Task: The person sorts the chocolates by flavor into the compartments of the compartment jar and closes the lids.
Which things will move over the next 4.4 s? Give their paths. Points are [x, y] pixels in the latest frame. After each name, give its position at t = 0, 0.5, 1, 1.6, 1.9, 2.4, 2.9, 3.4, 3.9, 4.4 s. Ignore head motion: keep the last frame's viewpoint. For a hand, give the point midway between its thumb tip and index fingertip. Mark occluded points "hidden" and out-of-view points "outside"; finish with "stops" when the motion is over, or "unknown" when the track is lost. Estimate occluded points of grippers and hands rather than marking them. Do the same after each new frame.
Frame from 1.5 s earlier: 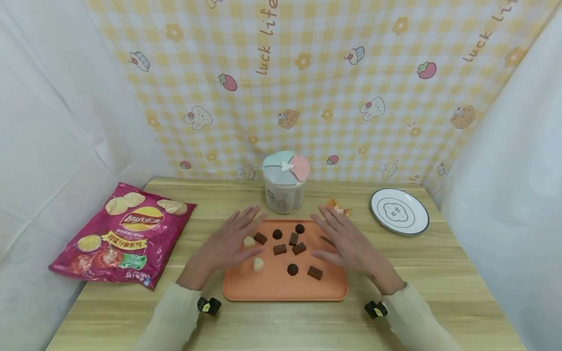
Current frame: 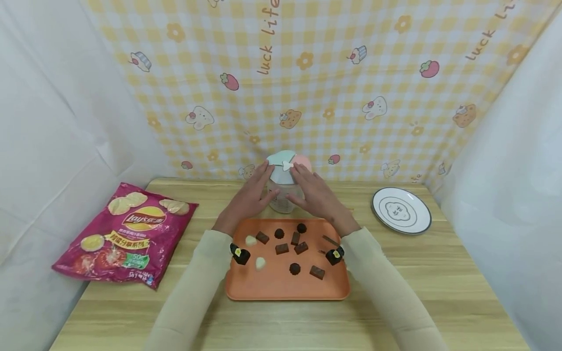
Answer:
left hand: [272, 178] [273, 181] [277, 175] [277, 177] [277, 177] [278, 177] [278, 177] [279, 172] [279, 164] [278, 162]

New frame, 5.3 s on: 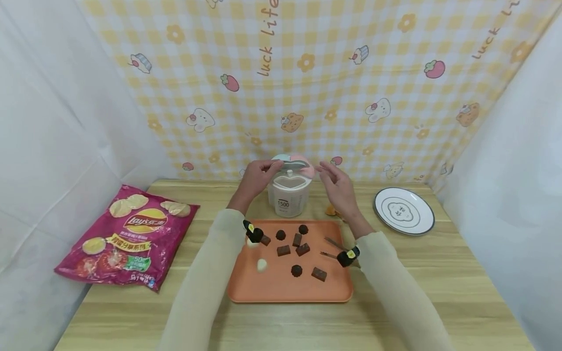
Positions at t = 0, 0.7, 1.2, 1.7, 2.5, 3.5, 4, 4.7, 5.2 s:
metal tongs: [340, 252] [340, 252] [350, 253] [350, 252] [346, 249] [346, 269] [347, 273] [347, 273] [346, 265]
right hand: [318, 167] [346, 231] [354, 259] [352, 261] [349, 263] [350, 277] [351, 280] [353, 280] [355, 274]

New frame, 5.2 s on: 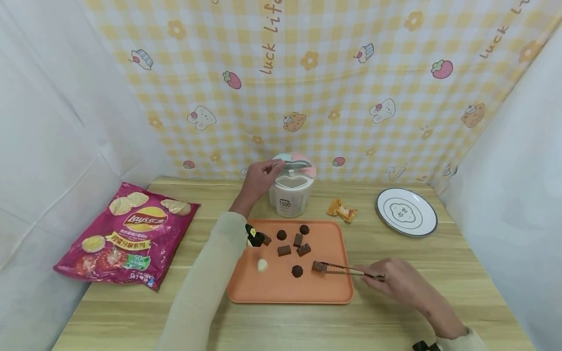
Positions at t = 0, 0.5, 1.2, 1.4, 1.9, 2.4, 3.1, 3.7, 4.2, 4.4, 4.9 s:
metal tongs: [350, 270] [349, 229] [326, 187] [321, 186] [319, 186] [318, 186] [324, 197] [331, 233] [332, 247] stops
rectangular brown chocolate: [320, 266] [318, 222] [298, 179] [292, 177] [290, 180] hidden hidden hidden hidden hidden hidden
right hand: [357, 277] [357, 236] [331, 192] [325, 190] [322, 191] [322, 191] [328, 201] [332, 238] [335, 252] stops

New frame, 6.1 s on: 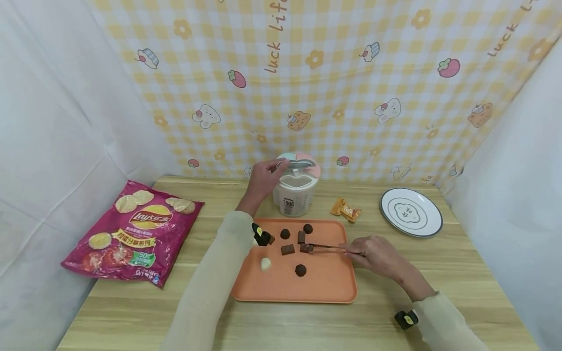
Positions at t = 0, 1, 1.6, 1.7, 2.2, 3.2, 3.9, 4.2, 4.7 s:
metal tongs: [337, 250] [339, 246] [337, 213] [337, 203] [323, 189] [321, 191] [327, 202] [327, 221] [318, 245]
rectangular brown chocolate: [306, 248] [307, 244] [306, 207] [306, 195] [294, 178] [296, 183] hidden hidden hidden
right hand: [340, 253] [345, 251] [348, 222] [347, 212] [330, 196] [325, 196] [329, 207] [328, 226] [321, 248]

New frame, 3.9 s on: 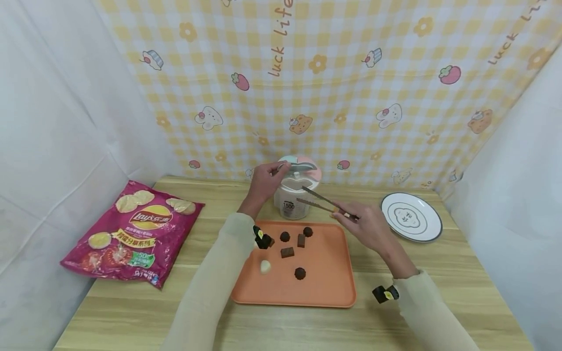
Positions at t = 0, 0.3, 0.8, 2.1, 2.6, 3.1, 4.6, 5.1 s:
metal tongs: [328, 205] [328, 224] [319, 248] [315, 252] [315, 255] [317, 251] [324, 194] [321, 193]
rectangular brown chocolate: [287, 253] [287, 253] [287, 253] [286, 252] [286, 254] [287, 250] [296, 183] [292, 183]
right hand: [330, 210] [329, 229] [321, 251] [319, 256] [319, 259] [321, 255] [330, 200] [325, 198]

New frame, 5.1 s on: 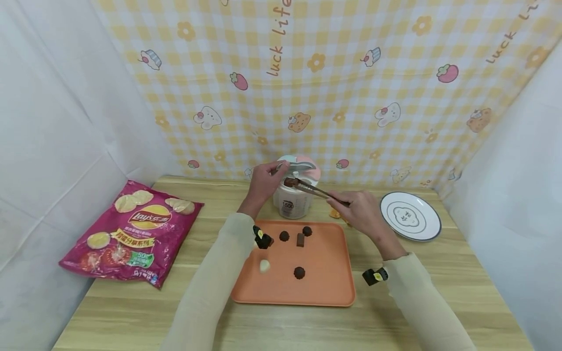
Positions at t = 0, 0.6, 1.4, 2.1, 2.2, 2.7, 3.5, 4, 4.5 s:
metal tongs: [320, 192] [321, 193] [325, 200] [331, 230] [331, 233] [329, 242] stops
right hand: [324, 198] [324, 198] [328, 205] [331, 234] [332, 238] [330, 247] stops

